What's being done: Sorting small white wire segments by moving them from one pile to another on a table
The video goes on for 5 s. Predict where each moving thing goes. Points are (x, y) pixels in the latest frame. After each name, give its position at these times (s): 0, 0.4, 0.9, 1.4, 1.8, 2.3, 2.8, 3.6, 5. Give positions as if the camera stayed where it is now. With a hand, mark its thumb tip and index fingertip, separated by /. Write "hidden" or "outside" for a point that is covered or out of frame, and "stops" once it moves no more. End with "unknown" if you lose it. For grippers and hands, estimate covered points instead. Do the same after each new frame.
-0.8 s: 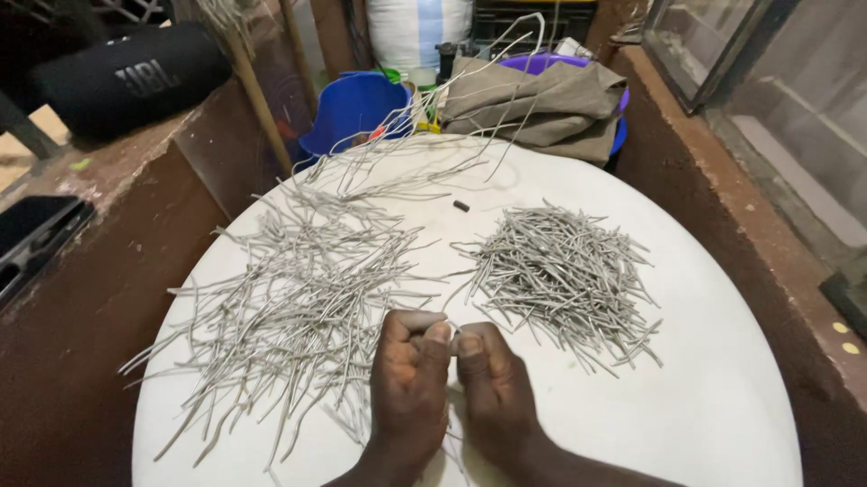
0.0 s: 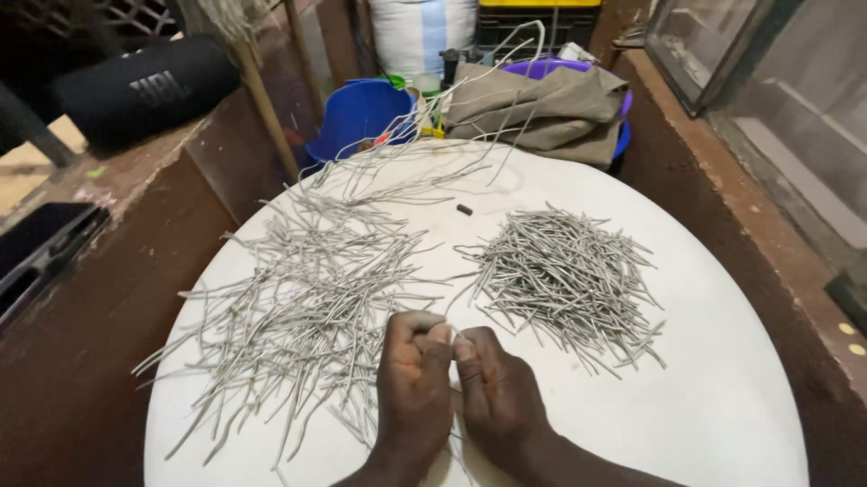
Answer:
thin white wire segment: (455, 331) (466, 359) (455, 337) (452, 338) (473, 369) (465, 346) (462, 345) (481, 360) (442, 358)
left hand: (442, 332)/(443, 331) (453, 372)/(447, 361) (444, 342)/(444, 342) (440, 338)/(443, 337) (466, 378)/(458, 369) (453, 346)/(456, 356) (449, 361)/(447, 362) (471, 358)/(484, 353) (427, 361)/(421, 360)
right hand: (462, 350)/(460, 361) (484, 371)/(482, 376) (465, 355)/(463, 360) (465, 346)/(458, 364) (494, 377)/(486, 378) (472, 359)/(464, 381) (472, 364)/(461, 368) (459, 372)/(444, 388) (456, 375)/(454, 344)

